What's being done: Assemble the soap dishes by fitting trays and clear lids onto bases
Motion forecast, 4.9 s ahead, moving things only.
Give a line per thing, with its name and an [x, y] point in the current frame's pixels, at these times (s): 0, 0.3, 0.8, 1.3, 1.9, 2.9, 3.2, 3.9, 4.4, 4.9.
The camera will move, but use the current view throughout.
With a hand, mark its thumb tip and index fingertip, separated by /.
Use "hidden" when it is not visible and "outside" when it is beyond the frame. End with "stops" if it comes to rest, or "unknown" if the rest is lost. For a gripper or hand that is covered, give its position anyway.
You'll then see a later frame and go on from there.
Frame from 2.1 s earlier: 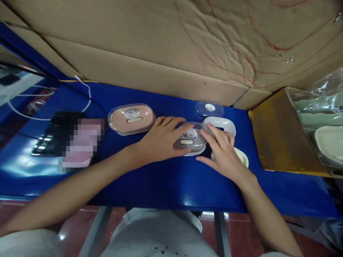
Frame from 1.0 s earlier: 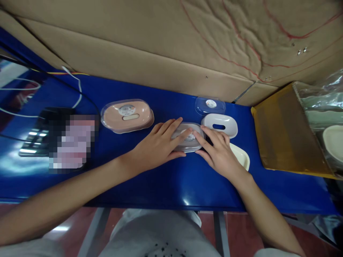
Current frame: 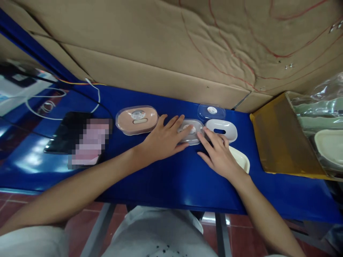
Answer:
gray slotted soap tray: [190, 133] [183, 115] [177, 112] stops
gray slotted soap tray: [221, 131] [221, 131] [221, 131] [220, 131] [215, 133] [188, 142] [187, 141] [187, 143] [184, 139] [182, 140]
clear lid with sticker: [191, 130] [183, 111] [177, 109] stops
clear lid with sticker: [212, 112] [212, 112] [212, 112] [212, 112] [212, 112] [212, 112] [212, 112] [212, 122] [204, 131] [190, 140]
cream soap dish base: [239, 160] [239, 160] [239, 160] [231, 159] [193, 147] [185, 140] [184, 139] [183, 141] [180, 137] [178, 138]
left hand: [186, 142]/[191, 127] [182, 122]/[185, 108] [188, 157]/[196, 142] [214, 181]/[225, 168] [181, 159]/[186, 155] [180, 157]/[184, 138] [180, 155]/[184, 135] [179, 156]/[186, 141] [178, 154]/[180, 128] [179, 155]/[180, 128]
right hand: [201, 151]/[197, 131] [208, 144]/[209, 125] [220, 138]/[224, 122] [224, 136]/[230, 120] [212, 145]/[222, 124] [193, 161]/[195, 134] [194, 160]/[192, 136] [209, 137]/[217, 119] [209, 146]/[207, 126] [198, 157]/[194, 136]

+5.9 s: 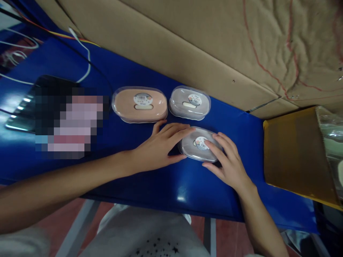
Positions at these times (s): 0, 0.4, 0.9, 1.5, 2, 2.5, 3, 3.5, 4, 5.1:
gray slotted soap tray: [200, 146] [202, 146] [201, 147] [202, 148] [202, 148] [203, 150] [203, 155] [204, 160] [201, 152] [199, 146]
clear lid with sticker: [201, 143] [203, 144] [204, 146] [204, 147] [203, 146] [204, 147] [226, 145] [235, 141] [220, 139] [200, 145]
left hand: [185, 153]/[195, 130] [186, 156]/[197, 130] [188, 157]/[198, 132] [186, 156]/[197, 132] [186, 155]/[197, 131] [187, 157]/[199, 133] [187, 161]/[201, 130] [190, 170]/[206, 141] [188, 162]/[198, 132] [186, 156]/[195, 129]
right hand: [203, 164]/[206, 142] [205, 164]/[210, 142] [209, 166]/[215, 145] [206, 166]/[216, 144] [204, 163]/[209, 141] [206, 165]/[210, 141] [227, 169]/[241, 140] [231, 165]/[249, 137] [217, 160]/[232, 136] [202, 163]/[209, 141]

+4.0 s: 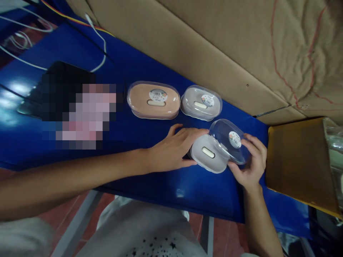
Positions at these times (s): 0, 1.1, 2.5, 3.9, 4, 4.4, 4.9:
gray slotted soap tray: [209, 153] [207, 146] stops
clear lid with sticker: [230, 141] [209, 145] stops
left hand: [195, 161]/[208, 132] [193, 155]/[206, 129] [194, 157]/[211, 133] [194, 155]/[210, 135] stops
right hand: [225, 161]/[243, 140] [208, 163]/[218, 142] [207, 167]/[216, 143] [206, 165]/[217, 140] [206, 164]/[218, 140] [207, 163]/[218, 140] [208, 162]/[218, 139]

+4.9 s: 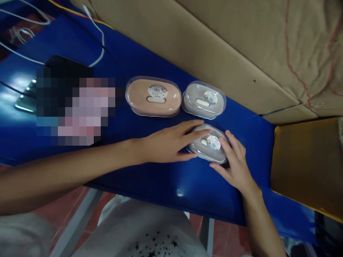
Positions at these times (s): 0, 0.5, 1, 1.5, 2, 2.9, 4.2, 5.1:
peach slotted soap tray: [154, 98] [154, 98] [154, 98] [154, 98] [154, 98] [154, 98] hidden [157, 108]
gray slotted soap tray: [204, 101] [204, 101] [204, 101] [204, 101] [204, 101] [204, 101] [199, 122] [196, 124]
gray slotted soap tray: [208, 144] [229, 143] [241, 172] stops
clear lid with sticker: [155, 94] [155, 94] [162, 94] [162, 93] [162, 76] [167, 72] stops
clear lid with sticker: [210, 143] [227, 140] [238, 136] [242, 136] [238, 131] [237, 122] stops
cream soap dish base: hidden [225, 143] [230, 161] stops
cream soap dish base: [203, 103] [203, 103] [203, 103] [203, 103] [203, 103] [203, 103] [198, 122] hidden
left hand: [195, 154]/[212, 133] [178, 117]/[193, 102] [168, 112]/[173, 91] [174, 110]/[175, 85] [175, 95]/[176, 71] [188, 119]/[193, 102] unknown
right hand: [210, 162]/[221, 139] [227, 157]/[237, 137] [236, 151]/[246, 134] [238, 149]/[249, 134] [235, 144]/[244, 130] [211, 113]/[213, 90] [194, 125]/[188, 105] [186, 133]/[178, 122]

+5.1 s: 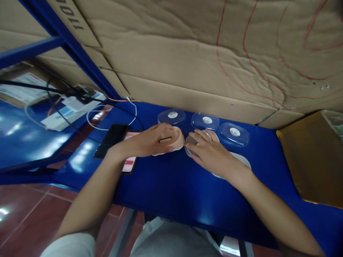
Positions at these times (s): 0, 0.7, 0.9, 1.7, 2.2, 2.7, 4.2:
peach slotted soap tray: [168, 139] [169, 128] [169, 131] [174, 124] [171, 124] [172, 130] [175, 132]
gray slotted soap tray: [199, 144] [202, 147] [204, 147] [196, 156] [197, 157] [199, 153] [198, 152]
cream soap dish base: [168, 147] [168, 147] [168, 147] [168, 147] [168, 148] [158, 168] [159, 174]
cream soap dish base: hidden hidden [204, 147] [197, 157] [198, 157] [199, 154] [198, 162]
left hand: [173, 148]/[176, 132] [174, 139]/[175, 126] [175, 141]/[177, 130] [175, 136]/[180, 132] [174, 151]/[180, 133] [175, 154]/[184, 141] [197, 164]/[200, 141]
right hand: [192, 152]/[185, 146] [199, 159]/[188, 142] [212, 159]/[196, 138] [203, 168]/[190, 150] [208, 168]/[193, 152] [206, 164]/[195, 148] [198, 162]/[198, 147]

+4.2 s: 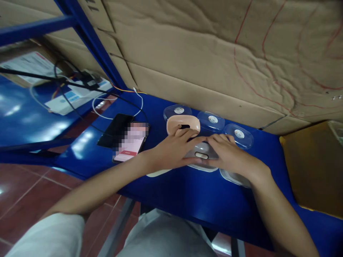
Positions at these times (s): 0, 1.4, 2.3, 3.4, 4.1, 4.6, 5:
gray slotted soap tray: [202, 150] [216, 141] [211, 140] stops
gray slotted soap tray: [237, 176] [237, 176] [237, 176] [244, 168] [250, 153] [247, 148] [245, 147]
cream soap dish base: [159, 170] [159, 170] [165, 158] [171, 152] [174, 147] stops
cream soap dish base: [202, 159] [200, 166] [196, 167] [202, 169] stops
left hand: [200, 161]/[204, 139] [188, 144]/[192, 134] [175, 161]/[178, 149] [164, 162]/[175, 153] [197, 165]/[206, 161] [192, 154]/[201, 148] [194, 157]/[203, 150]
right hand: [200, 159]/[201, 145] [214, 153]/[209, 133] [204, 170]/[195, 154] [238, 181]/[238, 171] [242, 160]/[241, 146] [243, 159]/[237, 152] [241, 160]/[238, 147]

